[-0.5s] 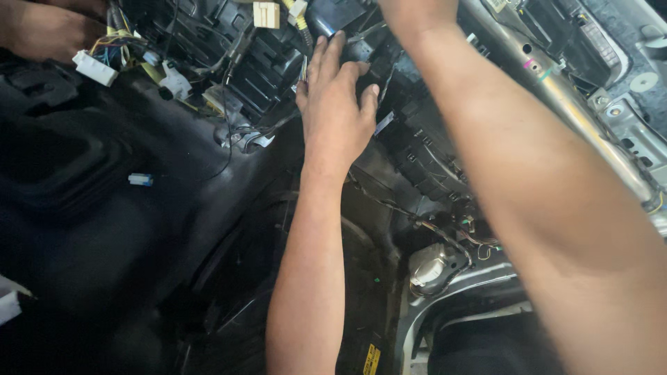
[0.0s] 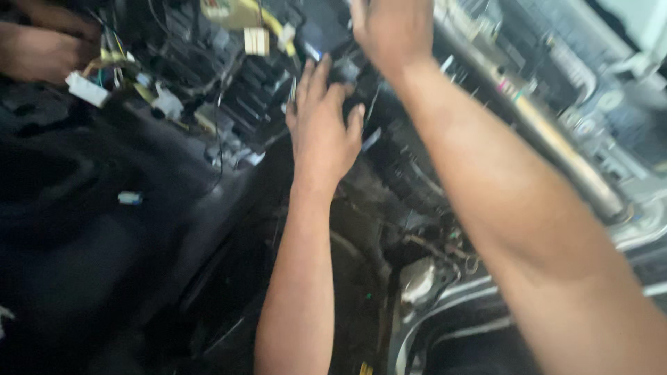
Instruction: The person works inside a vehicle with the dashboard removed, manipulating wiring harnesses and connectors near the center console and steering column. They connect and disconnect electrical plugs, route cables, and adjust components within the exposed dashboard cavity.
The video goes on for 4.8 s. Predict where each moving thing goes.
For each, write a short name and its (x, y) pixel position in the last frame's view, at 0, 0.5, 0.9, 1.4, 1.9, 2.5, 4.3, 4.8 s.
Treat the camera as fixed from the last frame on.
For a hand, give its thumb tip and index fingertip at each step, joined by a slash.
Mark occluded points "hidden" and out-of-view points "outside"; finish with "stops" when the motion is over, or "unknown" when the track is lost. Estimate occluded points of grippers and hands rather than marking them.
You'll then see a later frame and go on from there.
left hand: (360, 113)/(351, 94) (356, 111)/(345, 91) (357, 113)/(347, 93) (360, 113)/(350, 95) (359, 114)/(350, 94) (359, 114)/(350, 97) (337, 119)/(339, 102) (294, 237)/(292, 229)

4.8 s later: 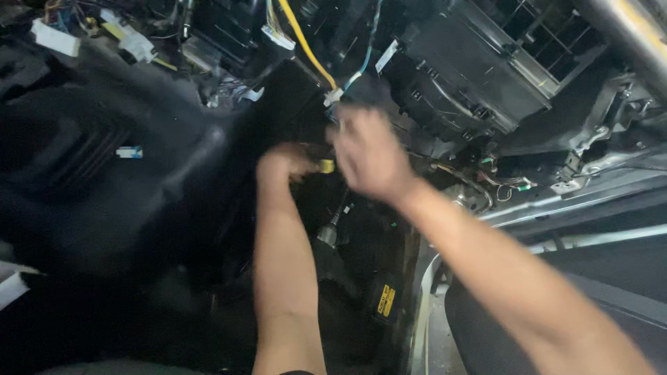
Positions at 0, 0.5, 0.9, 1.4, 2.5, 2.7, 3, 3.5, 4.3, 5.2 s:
impact driver with socket extension: (328, 239) (349, 233) (340, 240) (346, 244) (346, 244) (346, 244) (346, 244) (346, 244) (346, 244) hidden
small metal bolt: hidden hidden hidden hidden hidden hidden hidden (324, 215) (367, 165) hidden
left hand: (316, 168)/(313, 159) (296, 153)/(289, 152) (293, 165)/(288, 160) (305, 154)/(289, 146) (347, 153)/(334, 142) (373, 150)/(362, 147) (370, 147)/(362, 145) (258, 174)/(252, 177) (285, 166)/(276, 164) (190, 78)/(196, 71)
right hand: (343, 148)/(335, 134) (332, 221)/(342, 220) (332, 224)/(345, 224) (309, 219)/(317, 229) (337, 216)/(341, 207) (304, 228)/(307, 225) (307, 217)/(309, 217) (315, 215)/(314, 214) (363, 174)/(356, 161) outside

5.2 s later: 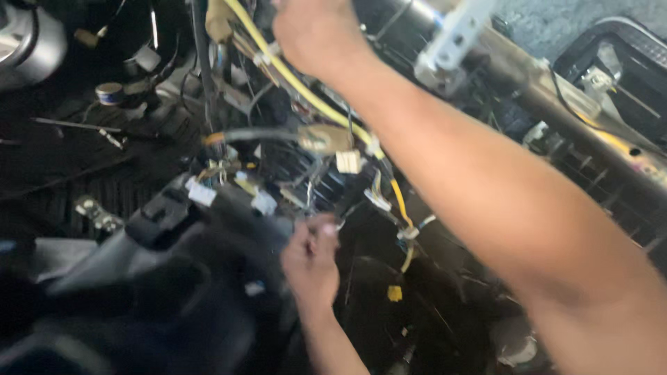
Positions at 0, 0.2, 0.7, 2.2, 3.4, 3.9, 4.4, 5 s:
left hand: (329, 227)/(330, 222) (326, 239)/(328, 233) (200, 85)/(223, 93) (227, 33)/(232, 25) (252, 19)/outside outside outside outside
right hand: (275, 30)/(282, 25) (250, 9)/outside (260, 40)/(257, 21) outside outside outside outside outside

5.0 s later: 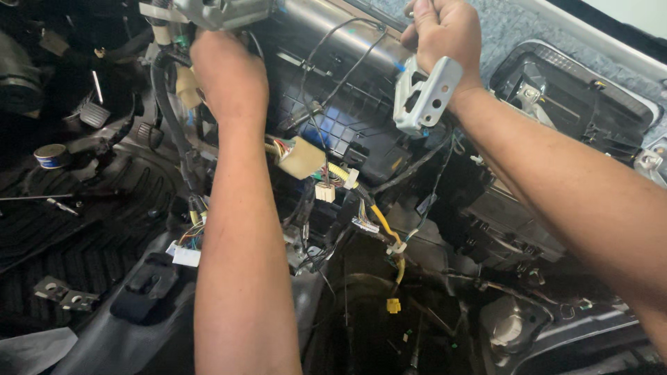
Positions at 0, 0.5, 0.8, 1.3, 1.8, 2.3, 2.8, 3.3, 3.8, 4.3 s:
left hand: (239, 44)/(236, 35) (236, 39)/(236, 41) (236, 40)/(236, 44) (233, 31)/(235, 44) (233, 28)/(235, 41) (230, 32)/(232, 40) (228, 29)/(232, 38) (233, 30)/(236, 40) (228, 30)/(232, 37) (226, 37)/(232, 39)
right hand: outside/(411, 15) (421, 17)/(408, 41) (419, 6)/(410, 29) (419, 20)/(409, 35) (419, 20)/(409, 34) (416, 33)/(405, 35) (419, 29)/(410, 33) stops

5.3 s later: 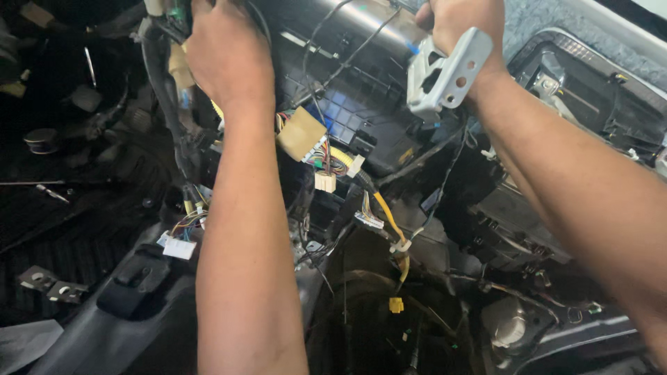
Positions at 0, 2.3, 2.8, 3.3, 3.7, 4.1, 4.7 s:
left hand: (231, 7)/(231, 10) (228, 7)/(229, 22) outside/(218, 5) outside/(216, 6) outside/(217, 10) outside/(217, 11) outside/(217, 4)
right hand: (437, 16)/(423, 25) (438, 12)/(431, 19) outside outside outside outside outside

